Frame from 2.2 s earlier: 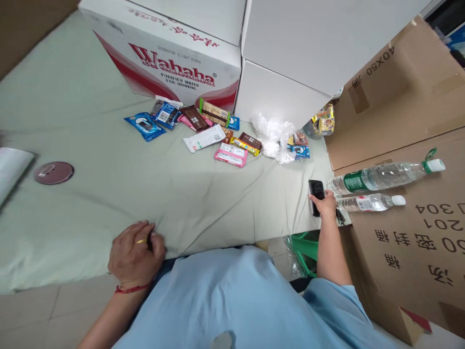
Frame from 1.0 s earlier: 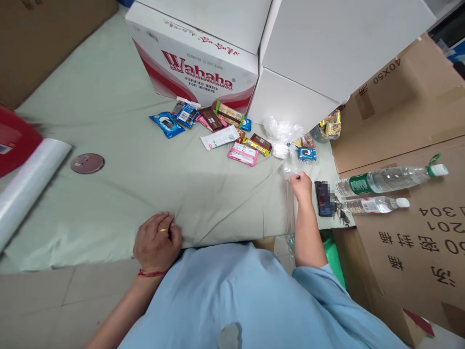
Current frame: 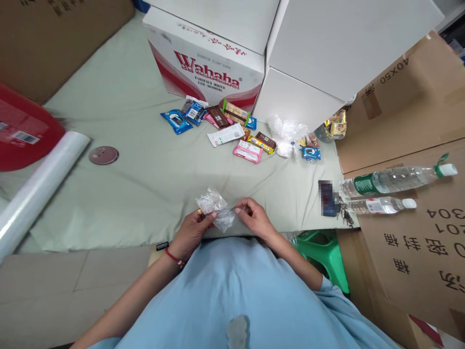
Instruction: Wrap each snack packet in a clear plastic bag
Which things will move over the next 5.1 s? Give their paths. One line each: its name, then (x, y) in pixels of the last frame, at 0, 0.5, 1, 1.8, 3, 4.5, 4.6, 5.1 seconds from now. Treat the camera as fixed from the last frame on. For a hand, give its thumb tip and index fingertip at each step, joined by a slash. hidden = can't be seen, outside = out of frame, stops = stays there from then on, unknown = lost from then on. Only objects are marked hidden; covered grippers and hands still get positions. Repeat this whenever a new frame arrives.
clear plastic bag: (216, 208) (220, 208) (228, 209) (226, 208) (232, 204) (231, 195) (230, 192) (226, 191)
left hand: (219, 212)/(218, 211) (213, 210)/(211, 208) (220, 210)/(216, 211) (212, 204)/(213, 203) (204, 210)/(202, 195) (210, 200)/(210, 202) (210, 201)/(211, 201) (211, 206)/(212, 204)
right hand: (232, 212)/(235, 208) (225, 216)/(230, 214) (240, 210)/(243, 209) (242, 203)/(243, 203) (256, 197)/(258, 198) (239, 209)/(240, 196) (240, 207)/(241, 200) (239, 203)/(242, 206)

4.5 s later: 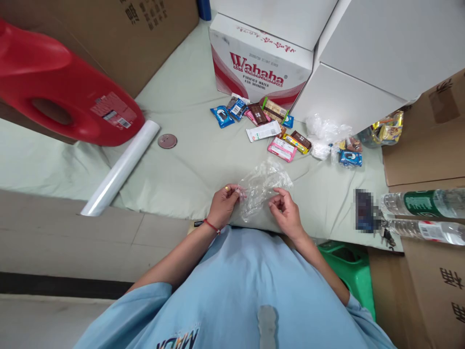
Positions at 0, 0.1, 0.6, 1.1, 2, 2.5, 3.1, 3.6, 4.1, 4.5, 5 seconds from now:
clear plastic bag: (263, 188) (262, 185) (259, 183) (269, 185) (259, 196) (258, 201) (254, 198) (249, 198) (255, 196) (261, 191) (258, 187)
left hand: (244, 190)/(243, 191) (245, 191)/(245, 191) (245, 195)/(245, 194) (253, 206)/(258, 205) (234, 191)/(232, 194) (242, 200)/(244, 179) (231, 180)/(234, 186) (228, 171)/(236, 193) (230, 174)/(236, 191) (238, 183)/(239, 177) (240, 188)/(243, 172)
right hand: (270, 203)/(272, 191) (271, 201)/(272, 195) (270, 197)/(272, 200) (265, 193)/(265, 196) (276, 201)/(276, 199) (269, 207)/(271, 190) (280, 204)/(283, 191) (287, 181)/(286, 182) (289, 176)/(289, 180) (291, 177)/(291, 182) (302, 174)/(301, 178)

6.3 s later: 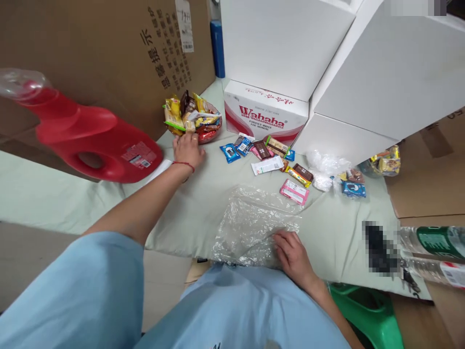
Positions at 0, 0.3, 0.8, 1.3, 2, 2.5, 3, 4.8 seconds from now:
pink translucent bowl: (195, 126) (197, 140) (268, 170) (279, 136) (342, 232) (329, 236) stops
bunch of assorted snack packets: (192, 113) (193, 128) (250, 161) (263, 165) (252, 161) stops
dark blue snack packet: (354, 189) (354, 189) (354, 189) (354, 189) (354, 189) (354, 189) (349, 189) (314, 239)
left hand: (210, 146)/(202, 135) (212, 155)/(207, 150) (242, 182)/(235, 171) (243, 152)/(246, 152) (261, 217)/(265, 205) (239, 214)/(242, 199) (238, 214)/(238, 201) (237, 214)/(239, 202)
right hand: (278, 245)/(269, 238) (276, 243)/(269, 233) (276, 245)/(269, 235) (276, 245)/(271, 234) (363, 276)/(364, 267) (350, 254)/(344, 247) (348, 184)/(354, 185) (357, 175)/(365, 180)

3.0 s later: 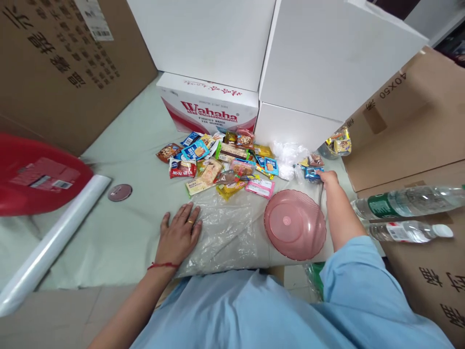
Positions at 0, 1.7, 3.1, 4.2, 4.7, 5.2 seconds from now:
dark blue snack packet: (312, 174) (284, 229) stops
brown and white snack packet: (315, 161) (320, 164) (287, 205) stops
small yellow snack packet: (304, 163) (304, 163) (305, 166) (297, 222) stops
right hand: (312, 169)/(317, 170) (316, 160)/(324, 163) (301, 156)/(302, 159) (305, 211)/(303, 205) (294, 149)/(295, 148) unknown

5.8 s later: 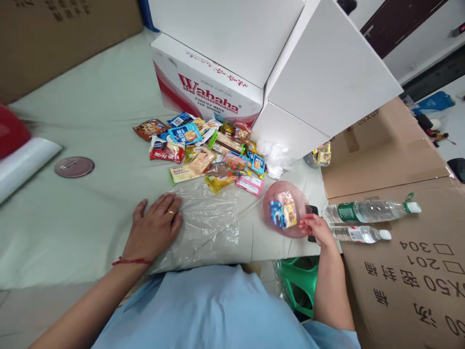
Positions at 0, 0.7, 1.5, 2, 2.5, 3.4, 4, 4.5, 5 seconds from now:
pink translucent bowl: (286, 209) (296, 172) stops
dark blue snack packet: (277, 214) (287, 167) stops
brown and white snack packet: (286, 199) (301, 173) stops
small yellow snack packet: (291, 214) (293, 175) stops
clear snack packet with red ends: (217, 170) (217, 170) (217, 170) (217, 170) (238, 187) (213, 221) (203, 229) (206, 223) (199, 231)
left hand: (179, 215)/(184, 199) (178, 214)/(184, 200) (176, 219)/(184, 200) (177, 222)/(180, 203) stops
right hand: (302, 219)/(304, 216) (298, 187)/(293, 190) (238, 260)/(228, 246) (242, 200)/(237, 191) (243, 190)/(240, 182) (218, 228)/(212, 215) (218, 209)/(217, 206) (208, 232)/(204, 212) (207, 237)/(195, 225)

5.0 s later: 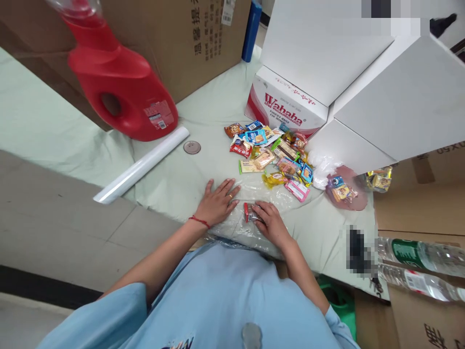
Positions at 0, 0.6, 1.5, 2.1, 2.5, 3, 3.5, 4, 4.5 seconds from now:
clear plastic bag: (248, 216) (248, 216) (248, 216) (248, 216) (248, 216) (248, 216) (248, 216) (252, 212) (260, 202)
light blue biscuit packet: (256, 138) (256, 138) (271, 131) (260, 214) (257, 216) (254, 215) (260, 210) stops
left hand: (238, 200)/(242, 187) (224, 205)/(234, 194) (227, 204)/(235, 195) (227, 205)/(234, 194) (228, 205)/(234, 194) (228, 205)/(235, 194) (227, 205)/(233, 193) (210, 226)/(228, 221) (238, 187)/(232, 192)
right hand: (257, 221)/(251, 207) (281, 236)/(274, 230) (271, 138)/(271, 133) (264, 212)/(259, 204) (257, 227)/(250, 204) (254, 224)/(251, 204) (256, 223)/(258, 197) (279, 259)/(273, 250) (291, 219)/(288, 221)

